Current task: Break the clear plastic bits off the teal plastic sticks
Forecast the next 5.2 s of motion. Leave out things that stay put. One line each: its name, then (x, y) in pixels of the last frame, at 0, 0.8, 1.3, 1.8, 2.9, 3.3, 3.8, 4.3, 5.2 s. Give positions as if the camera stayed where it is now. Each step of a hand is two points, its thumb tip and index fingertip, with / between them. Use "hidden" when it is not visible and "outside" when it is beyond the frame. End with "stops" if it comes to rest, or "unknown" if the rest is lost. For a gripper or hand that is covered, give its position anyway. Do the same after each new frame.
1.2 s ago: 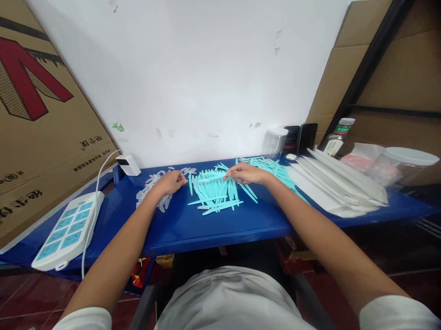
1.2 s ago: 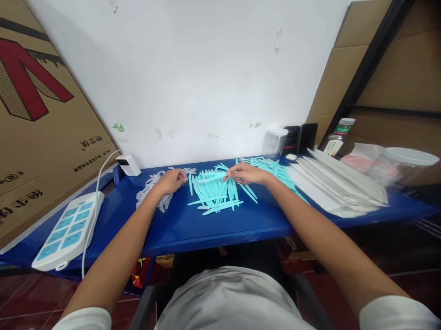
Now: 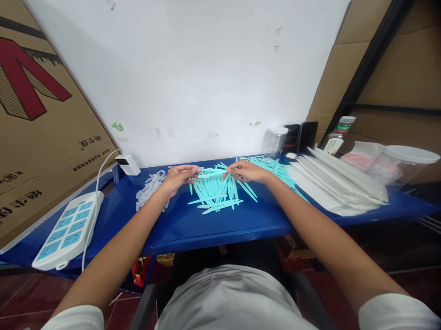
bunch of teal plastic sticks: (216, 172) (219, 168) (227, 162) (255, 163) hidden hidden hidden hidden hidden
bunch of teal plastic sticks: hidden hidden hidden hidden hidden (247, 186) (243, 176) (237, 163) (227, 168)
left hand: (198, 169)/(198, 168) (191, 166)/(190, 168) (191, 181)/(187, 180) (194, 182)/(188, 183) (191, 180)/(187, 182) (193, 183)/(187, 183) (186, 184)/(186, 183) (186, 178)/(186, 175) (203, 174)/(202, 173)
right hand: (226, 172)/(224, 178) (226, 167)/(225, 175) (234, 159)/(238, 167) (262, 169)/(262, 163) (240, 180)/(243, 176) (240, 187)/(251, 185) (239, 176)/(246, 176) (237, 162)/(241, 165) (227, 169)/(236, 174)

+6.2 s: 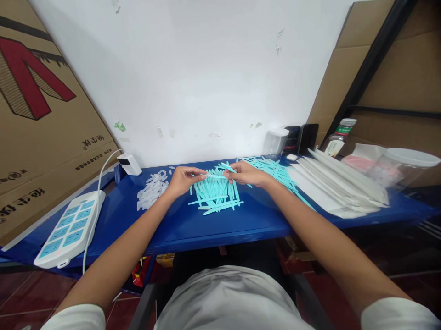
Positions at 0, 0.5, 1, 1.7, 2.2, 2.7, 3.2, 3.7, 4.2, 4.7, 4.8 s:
bunch of teal plastic sticks: (223, 172) (228, 170) (225, 173) (225, 175) (224, 176) (223, 178) (223, 180) (223, 179) (224, 179) (223, 184) (223, 184)
left hand: (207, 178)/(206, 174) (186, 172)/(191, 165) (188, 178)/(189, 177) (185, 177)/(185, 174) (185, 178)/(181, 181) (194, 171)/(193, 168) (206, 174)/(204, 171) (207, 176)/(205, 173) (204, 173)/(202, 170) (211, 180)/(209, 177) (212, 180)/(210, 177)
right hand: (223, 177)/(225, 179) (223, 169)/(226, 174) (225, 170)/(229, 175) (224, 169)/(225, 181) (223, 169)/(224, 181) (222, 174)/(223, 186) (222, 180)/(226, 193) (222, 181)/(227, 194) (223, 180)/(228, 193) (221, 187)/(227, 197) (220, 188)/(226, 198)

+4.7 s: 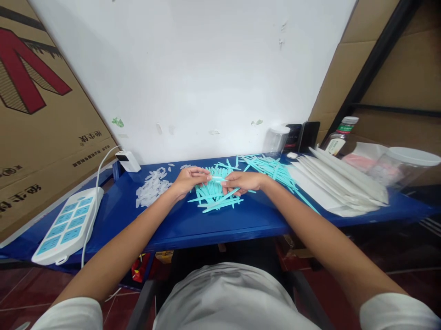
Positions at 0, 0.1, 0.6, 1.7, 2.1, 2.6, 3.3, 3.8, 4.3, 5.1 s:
bunch of teal plastic sticks: (222, 182) (222, 181) (225, 173) (223, 173) (223, 173) (225, 170) (222, 170) (221, 172) (219, 172) (258, 163)
left hand: (211, 178)/(208, 175) (211, 178)/(209, 175) (183, 171)/(187, 165) (192, 174)/(196, 173) (192, 174)/(191, 173) (191, 165)/(192, 167) (209, 169)/(209, 170) (212, 174)/(213, 174) (215, 177)/(216, 178) (196, 168)/(196, 170)
right hand: (220, 185)/(226, 195) (219, 186)/(225, 196) (223, 171)/(228, 175) (224, 175)/(223, 180) (224, 174)/(222, 180) (224, 173)/(226, 175) (224, 171)/(228, 171) (223, 174)/(227, 174) (217, 179)/(220, 177) (264, 163)/(266, 162)

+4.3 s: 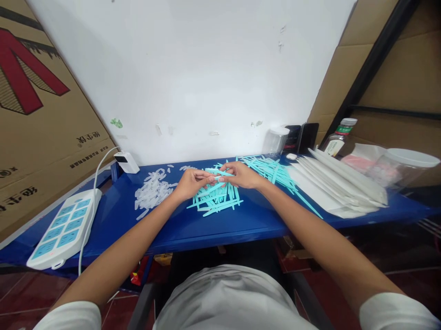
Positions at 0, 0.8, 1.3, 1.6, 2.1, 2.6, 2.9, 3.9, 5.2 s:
bunch of teal plastic sticks: (220, 173) (258, 164) hidden hidden hidden hidden hidden hidden hidden
bunch of teal plastic sticks: hidden hidden hidden hidden (231, 167) (230, 167) (229, 167) (226, 164) (220, 163)
left hand: (216, 178)/(217, 179) (197, 170)/(197, 171) (195, 172)/(193, 174) (193, 172)/(192, 174) (192, 172)/(190, 175) (191, 173)/(190, 176) (187, 172)/(186, 173) (192, 173)/(194, 172) (192, 173)/(198, 169)
right hand: (217, 181)/(221, 179) (264, 164)/(267, 163) (232, 171)/(236, 171) (233, 173)/(234, 172) (237, 174)/(238, 174) unknown

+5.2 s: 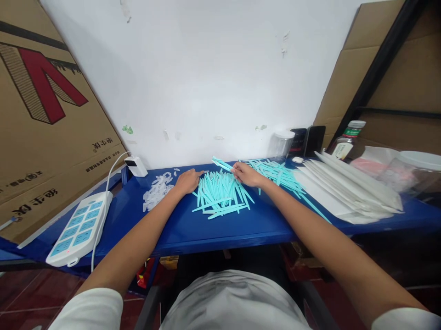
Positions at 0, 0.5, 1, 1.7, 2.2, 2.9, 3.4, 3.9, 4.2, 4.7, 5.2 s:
left hand: (197, 176)/(204, 172) (200, 177)/(199, 178) (197, 165)/(193, 175) (201, 174)/(205, 170) (203, 173)/(205, 167) (206, 175)/(207, 179) (207, 174)/(206, 179) (206, 173)/(202, 178) (207, 174)/(203, 179) (211, 183)/(207, 182) (212, 194)/(207, 191)

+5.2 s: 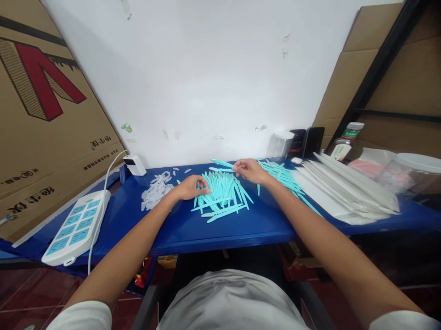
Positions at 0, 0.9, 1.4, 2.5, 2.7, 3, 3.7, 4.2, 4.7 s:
left hand: (211, 193)/(207, 190) (204, 169)/(203, 167) (205, 170)/(203, 167) (209, 175)/(208, 172) (206, 172)/(207, 169) (193, 179)/(198, 164) (192, 169)/(195, 167) (196, 189)/(190, 185) (197, 187)/(191, 185)

